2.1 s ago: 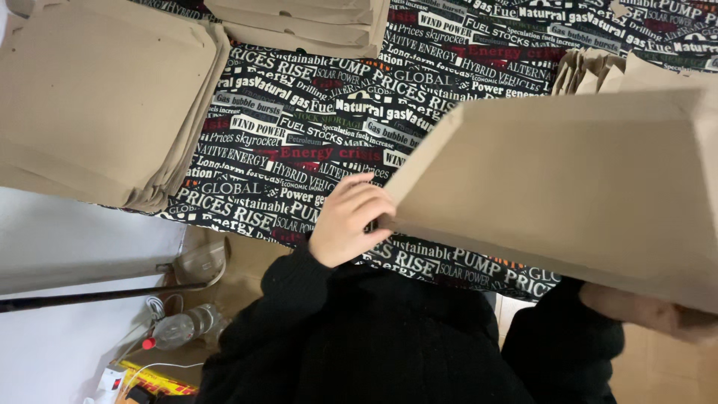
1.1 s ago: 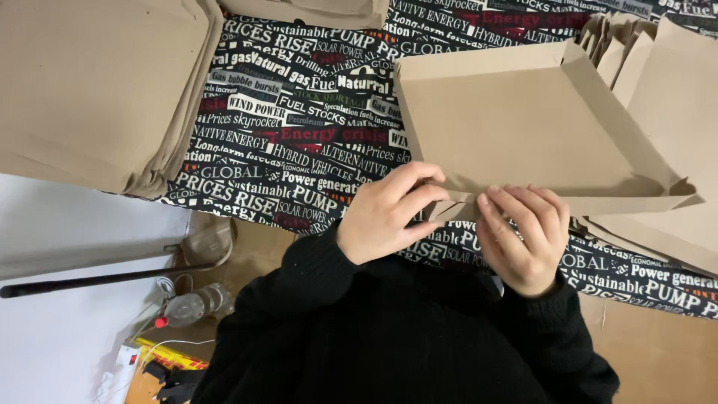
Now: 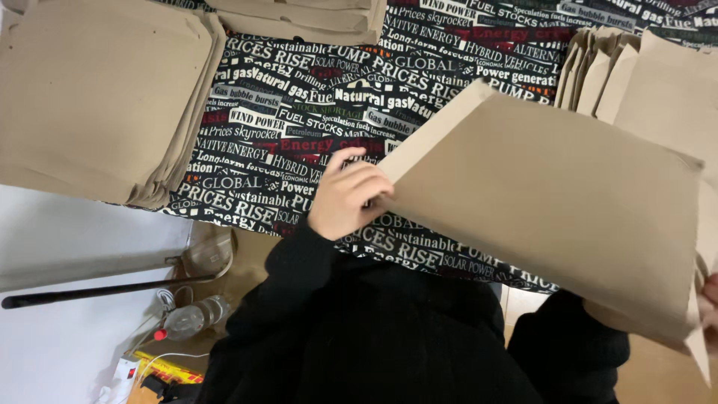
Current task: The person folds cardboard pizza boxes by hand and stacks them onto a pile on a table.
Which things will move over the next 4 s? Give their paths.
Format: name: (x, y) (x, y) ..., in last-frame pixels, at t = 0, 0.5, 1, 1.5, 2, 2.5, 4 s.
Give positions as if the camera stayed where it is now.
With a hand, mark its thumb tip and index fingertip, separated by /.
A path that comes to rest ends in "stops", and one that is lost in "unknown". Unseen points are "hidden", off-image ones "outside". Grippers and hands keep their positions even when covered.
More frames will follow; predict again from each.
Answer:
brown cardboard pizza box base: (555, 208) (461, 145) (452, 138) (497, 127) (485, 138) (489, 135) (482, 128)
left hand: (397, 202)/(394, 200) (359, 194)/(371, 205) (385, 212)/(381, 194) (445, 239)/(451, 215) (443, 225)/(436, 222) (433, 222)/(432, 222) (427, 225)/(437, 225)
right hand: (696, 293)/(678, 264) (585, 213)/(612, 203) (583, 209)/(596, 211) (466, 213)/(459, 195) (455, 223)/(452, 202) (449, 225)/(448, 205) (481, 215)/(466, 200)

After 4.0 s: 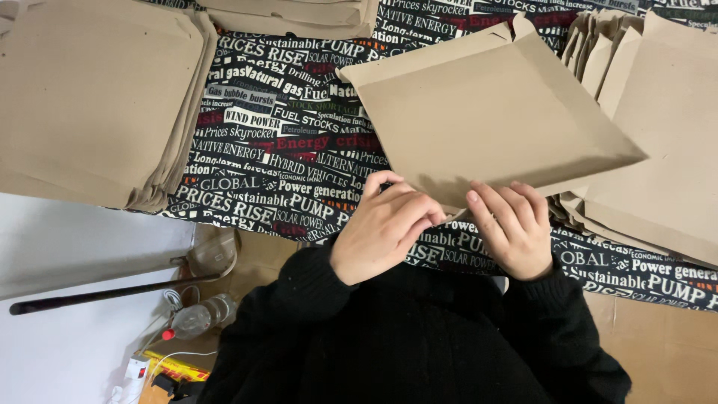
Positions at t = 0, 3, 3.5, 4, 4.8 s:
brown cardboard pizza box base: (482, 118) (72, 104) stops
brown cardboard pizza box lid: hidden outside outside outside (467, 129)
left hand: (428, 220)/(438, 219) outside outside (308, 6)/outside (429, 228)/(413, 198)

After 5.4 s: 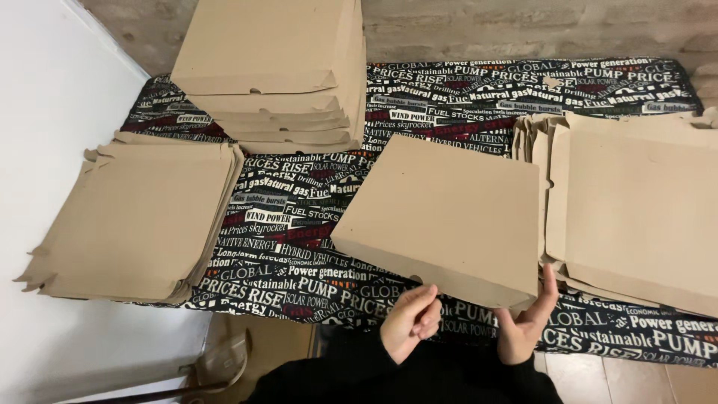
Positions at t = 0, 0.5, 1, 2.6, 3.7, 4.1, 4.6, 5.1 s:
brown cardboard pizza box lid: (447, 215) (417, 170) (423, 144) (477, 197) (467, 187) (476, 204) (505, 200) (500, 220)
brown cardboard pizza box base: hidden (433, 249) (349, 208) stops
left hand: (432, 286)/(432, 302) (405, 214)/(402, 216) (426, 250)/(441, 254) (444, 280)/(442, 277) (374, 259)/(358, 260) (433, 292)/(417, 268) (443, 291)/(434, 281) (436, 299)/(434, 296)
right hand: (493, 304)/(552, 265) (472, 313)/(495, 274) (480, 319)/(507, 273) (482, 273)/(469, 245) (565, 255)/(615, 258) (495, 269)/(509, 256) (488, 281)/(474, 261) (517, 286)/(515, 299)

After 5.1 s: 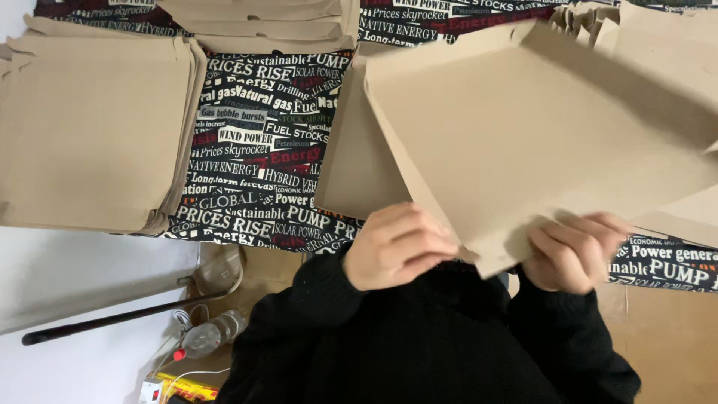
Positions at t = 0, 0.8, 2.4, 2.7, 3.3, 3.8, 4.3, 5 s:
brown cardboard pizza box lid: (533, 146) (545, 121) (549, 160) (523, 135) (489, 132) (504, 123) (549, 151) (487, 139)
left hand: (447, 241)/(446, 238) (410, 192)/(404, 197) (411, 205)/(420, 205) (384, 206)/(391, 204) (442, 237)/(435, 225) (437, 229)/(434, 226) (437, 243)/(439, 223) (361, 179)/(378, 158)
right hand: (534, 221)/(529, 235) (667, 247)/(687, 264) (690, 192)/(677, 217) unknown

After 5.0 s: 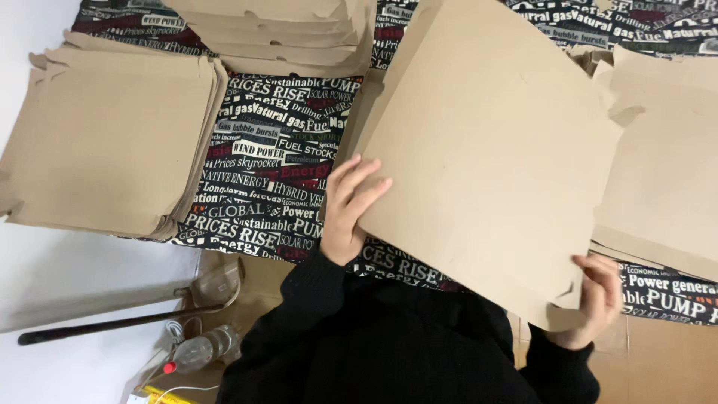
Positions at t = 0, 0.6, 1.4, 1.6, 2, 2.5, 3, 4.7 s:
brown cardboard pizza box lid: (488, 163) (652, 189) stops
brown cardboard pizza box base: (359, 123) (359, 123) (481, 160) (499, 184) (481, 159) (484, 158) (505, 192) (515, 190)
left hand: (368, 196)/(385, 177) (417, 239)/(398, 198) (391, 225)/(398, 224) (392, 227)/(398, 229) (452, 268)/(455, 238) (441, 249)/(447, 246) (414, 239)/(431, 233) (396, 219)/(376, 211)
right hand: (577, 276)/(590, 264) (690, 275)/outside (600, 265)/(707, 276) (529, 263)/(559, 215) (466, 230)/(458, 217) (470, 236)/(474, 227) (593, 253)/(591, 274) (521, 297)/(575, 288)

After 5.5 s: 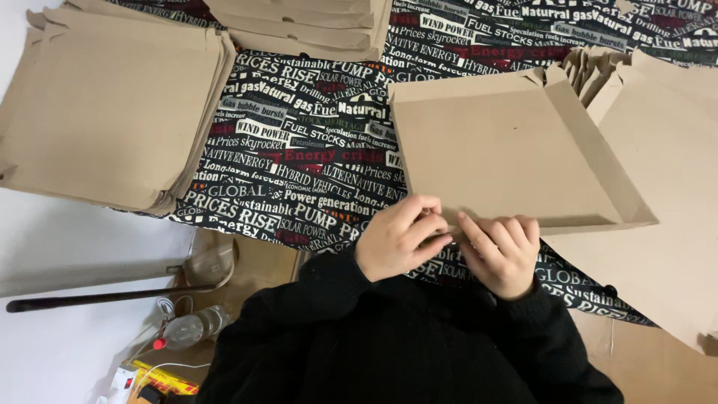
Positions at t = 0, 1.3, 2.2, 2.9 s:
brown cardboard pizza box base: (510, 155) (539, 172) (532, 168) (557, 176)
left hand: (450, 236)/(444, 226) (403, 193)/(424, 183) (469, 248)/(463, 237) (443, 202)/(420, 179)
right hand: (465, 232)/(461, 215) (631, 261)/(665, 270) (467, 246)/(474, 234) (488, 254)/(482, 263)

